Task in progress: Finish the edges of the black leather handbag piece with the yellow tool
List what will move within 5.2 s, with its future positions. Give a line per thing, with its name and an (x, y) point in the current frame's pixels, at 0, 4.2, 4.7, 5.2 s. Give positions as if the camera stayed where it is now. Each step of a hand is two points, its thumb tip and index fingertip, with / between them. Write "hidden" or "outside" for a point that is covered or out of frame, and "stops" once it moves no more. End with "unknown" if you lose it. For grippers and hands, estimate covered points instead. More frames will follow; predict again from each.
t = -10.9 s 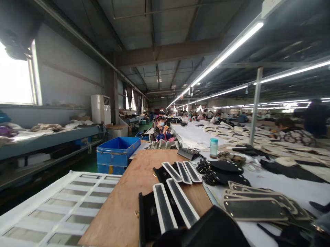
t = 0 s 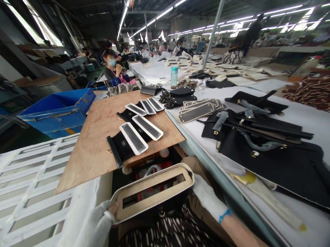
black leather insert with white-rimmed gray panel: (129, 142) (118, 144) (100, 147) (107, 151)

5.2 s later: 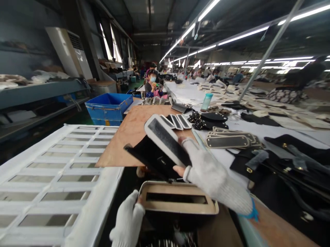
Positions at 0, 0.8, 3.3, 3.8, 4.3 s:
black leather handbag body with beige slotted base: (178, 204) (177, 210) (166, 217) (164, 218) (163, 220)
black leather insert with white-rimmed gray panel: (161, 146) (176, 161) (165, 198) (166, 197) (165, 201)
right hand: (178, 167)/(177, 142) (191, 172)/(192, 148) (197, 208)/(180, 205) (191, 201)/(179, 200) (190, 212)/(176, 204)

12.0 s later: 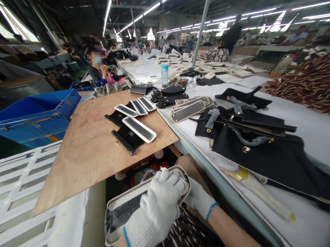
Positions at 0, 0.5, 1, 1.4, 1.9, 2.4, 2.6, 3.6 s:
black leather handbag body with beige slotted base: (147, 207) (146, 208) (146, 207) (145, 209) (143, 210) (143, 209) (144, 207) (142, 201)
left hand: (176, 196)/(184, 189) (174, 204)/(184, 186) (180, 203)/(182, 187) (178, 198)/(181, 186) (174, 196)/(180, 187) (176, 197)/(183, 189) (176, 194)/(185, 187) (178, 194)/(182, 188)

